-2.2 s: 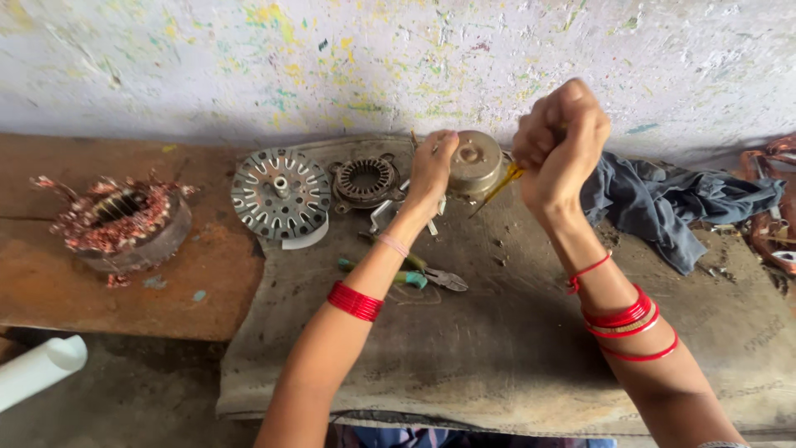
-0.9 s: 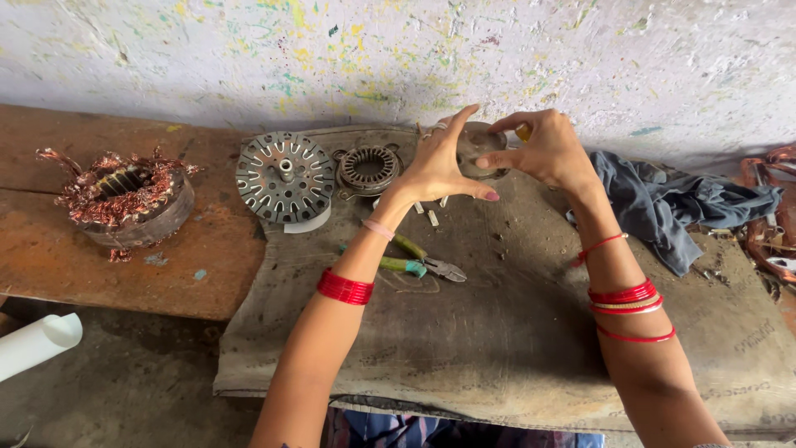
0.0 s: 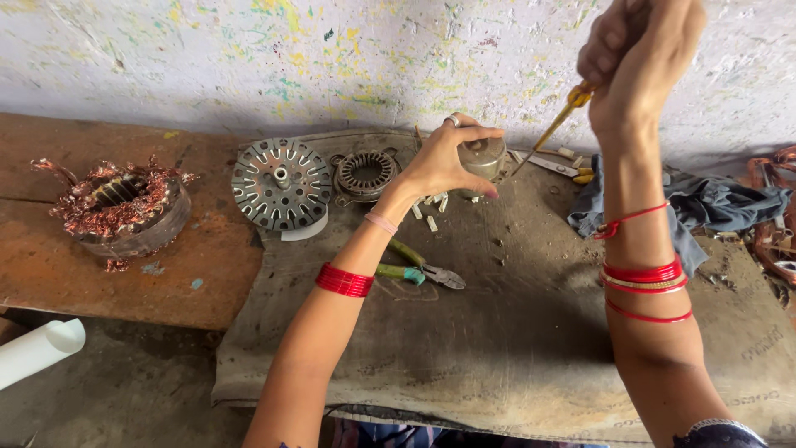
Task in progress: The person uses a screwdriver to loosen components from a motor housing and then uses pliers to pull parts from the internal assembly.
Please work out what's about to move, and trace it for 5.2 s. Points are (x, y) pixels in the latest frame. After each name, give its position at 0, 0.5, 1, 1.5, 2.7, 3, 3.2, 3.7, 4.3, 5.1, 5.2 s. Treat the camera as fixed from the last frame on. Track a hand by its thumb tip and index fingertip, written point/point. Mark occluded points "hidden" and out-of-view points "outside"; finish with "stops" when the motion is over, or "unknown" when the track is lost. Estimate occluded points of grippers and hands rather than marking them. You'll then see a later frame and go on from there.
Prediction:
yellow-handled screwdriver: (577, 97) (580, 95) (577, 99) (575, 99) (572, 110) (582, 105) (581, 105) (583, 110) (558, 96) (571, 88) (569, 86)
round metal motor housing with stator: (481, 158) (490, 161) (486, 157) (486, 158) (498, 163) (494, 160) (494, 157) (499, 163) (495, 161) (490, 158) (491, 156)
left hand: (493, 197)/(499, 137) (487, 198)/(509, 141) (489, 196)/(506, 136) (489, 198)/(507, 138) (496, 195)/(514, 148) (495, 190)/(512, 140) (495, 187)/(510, 138) (495, 196)/(515, 150) (496, 191)/(512, 143) (494, 189)/(509, 138) (493, 189)/(507, 139)
right hand: outside/(637, 41) outside/(639, 44) outside/(637, 37) outside/(633, 35) outside/(639, 56) outside/(656, 48) (675, 5)/(653, 27) (650, 10)/(643, 23) outside/(609, 13) outside outside

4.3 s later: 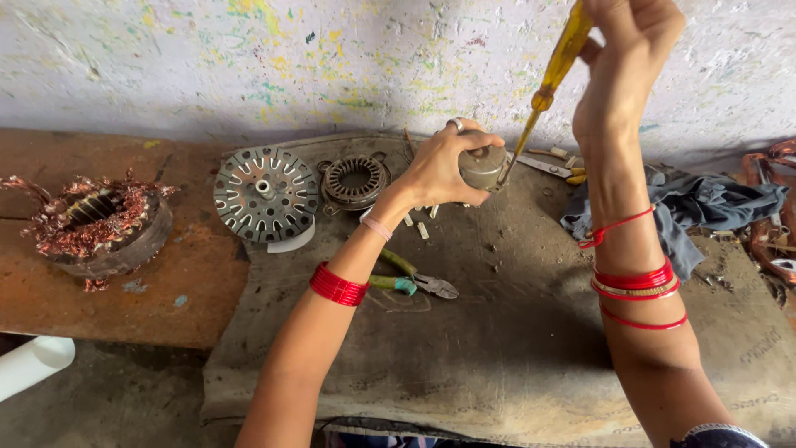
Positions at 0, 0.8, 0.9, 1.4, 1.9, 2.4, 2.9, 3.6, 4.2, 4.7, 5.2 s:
yellow-handled screwdriver: (542, 100) (555, 91) (553, 89) (553, 92) (552, 101) (559, 100) (562, 109) (555, 113) (559, 101) (544, 87) (540, 80)
right hand: outside/(591, 12) outside outside outside/(600, 12) outside/(585, 13) outside/(606, 20) outside/(619, 25) outside/(599, 31) (675, 6)/(621, 31) outside/(605, 1) outside

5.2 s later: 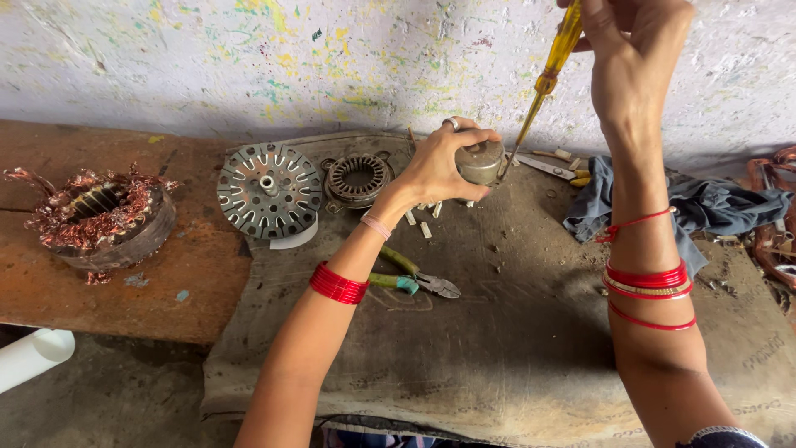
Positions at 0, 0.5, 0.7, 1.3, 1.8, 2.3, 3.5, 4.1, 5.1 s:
yellow-handled screwdriver: (545, 83) (549, 88) (547, 91) (548, 90) (547, 93) (546, 95) (537, 98) (543, 95) (543, 92)
right hand: outside (590, 3)/outside (571, 17)/outside (591, 11)/outside (579, 13)/outside (559, 17)/(584, 8) (559, 22)/(563, 6) (584, 24)/(578, 0) (576, 18)/(573, 7)

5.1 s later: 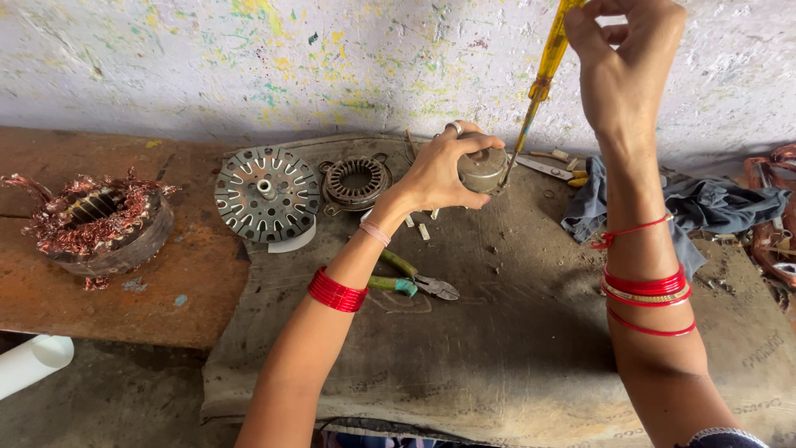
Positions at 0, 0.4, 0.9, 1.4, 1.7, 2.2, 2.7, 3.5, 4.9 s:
right hand: (572, 16)/(569, 4) (584, 6)/outside (571, 6)/outside (543, 25)/(570, 1) (581, 22)/outside (589, 13)/outside (554, 27)/(578, 1) (549, 24)/outside (573, 22)/outside

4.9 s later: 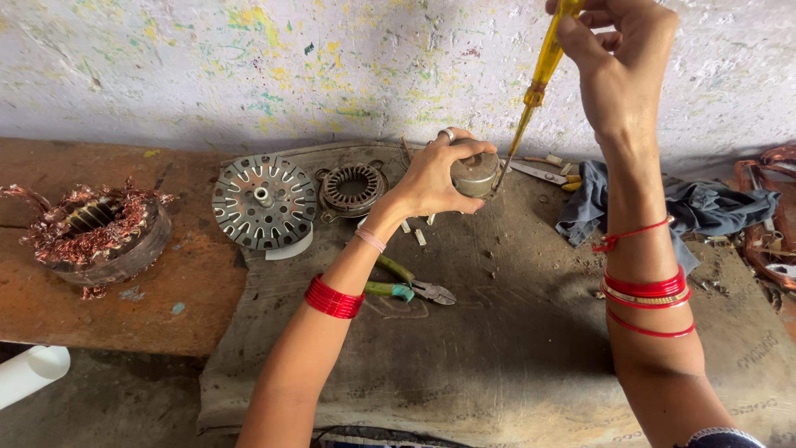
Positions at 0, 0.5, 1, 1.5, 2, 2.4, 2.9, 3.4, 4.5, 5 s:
yellow-handled screwdriver: (534, 96) (535, 95) (533, 90) (571, 83) (552, 204) (533, 230) stops
round metal motor housing with stator: (475, 174) (473, 171) (473, 168) (475, 170) (480, 169) (486, 175) (479, 176) (483, 171) (472, 197) (488, 188)
left hand: (477, 206)/(491, 154) (476, 207)/(491, 155) (476, 209)/(491, 155) (476, 209)/(491, 154) (476, 208)/(489, 154) (477, 208)/(487, 151) (476, 206)/(481, 147) (476, 206)/(481, 147) (445, 144)/(450, 91) (487, 227)/(459, 132)
right hand: (565, 31)/(558, 9) (568, 24)/outside (547, 34)/outside (602, 9)/outside (540, 160)/(534, 151) (502, 182)/(502, 170) (498, 188)/(504, 176) (506, 181)/(500, 174) (462, 191)/(480, 137) (499, 168)/(512, 142)

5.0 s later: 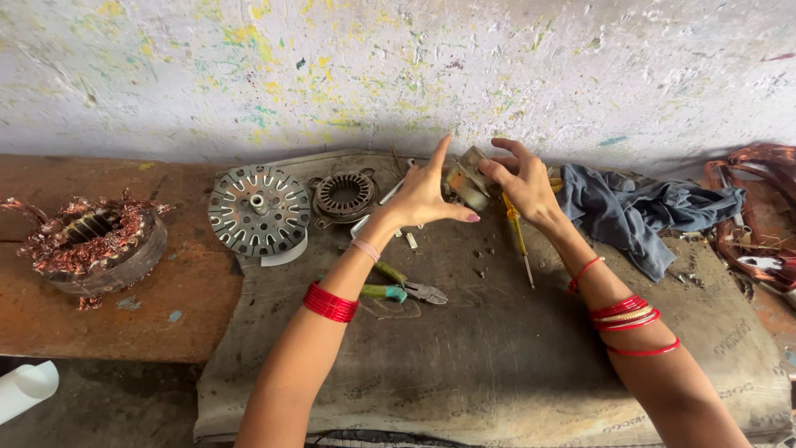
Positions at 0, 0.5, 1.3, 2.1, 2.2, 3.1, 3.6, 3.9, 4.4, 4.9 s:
round metal motor housing with stator: (476, 173) (496, 158) (479, 167) (456, 187) (457, 197) stops
metal motor end cover with rotor: (464, 188) (474, 166) (460, 164) (437, 152) (433, 154) (431, 158) (454, 166) (453, 167) (455, 168) (466, 161)
left hand: (477, 222)/(446, 133) (493, 198)/(447, 136) (484, 189)/(431, 113) (440, 140)/(417, 133) (428, 138)/(424, 138) (403, 116)/(446, 131) (445, 145)/(438, 140) (447, 144)/(439, 144) (448, 136)/(450, 153) (466, 174)/(425, 121)
right hand: (485, 165)/(497, 141) (512, 138)/(504, 142) (503, 145)/(468, 152) (493, 170)/(483, 194) (493, 171)/(483, 193) (505, 147)/(501, 135) (451, 186)/(475, 147) (453, 190)/(474, 147) (471, 187)/(463, 158) (465, 175)/(467, 168)

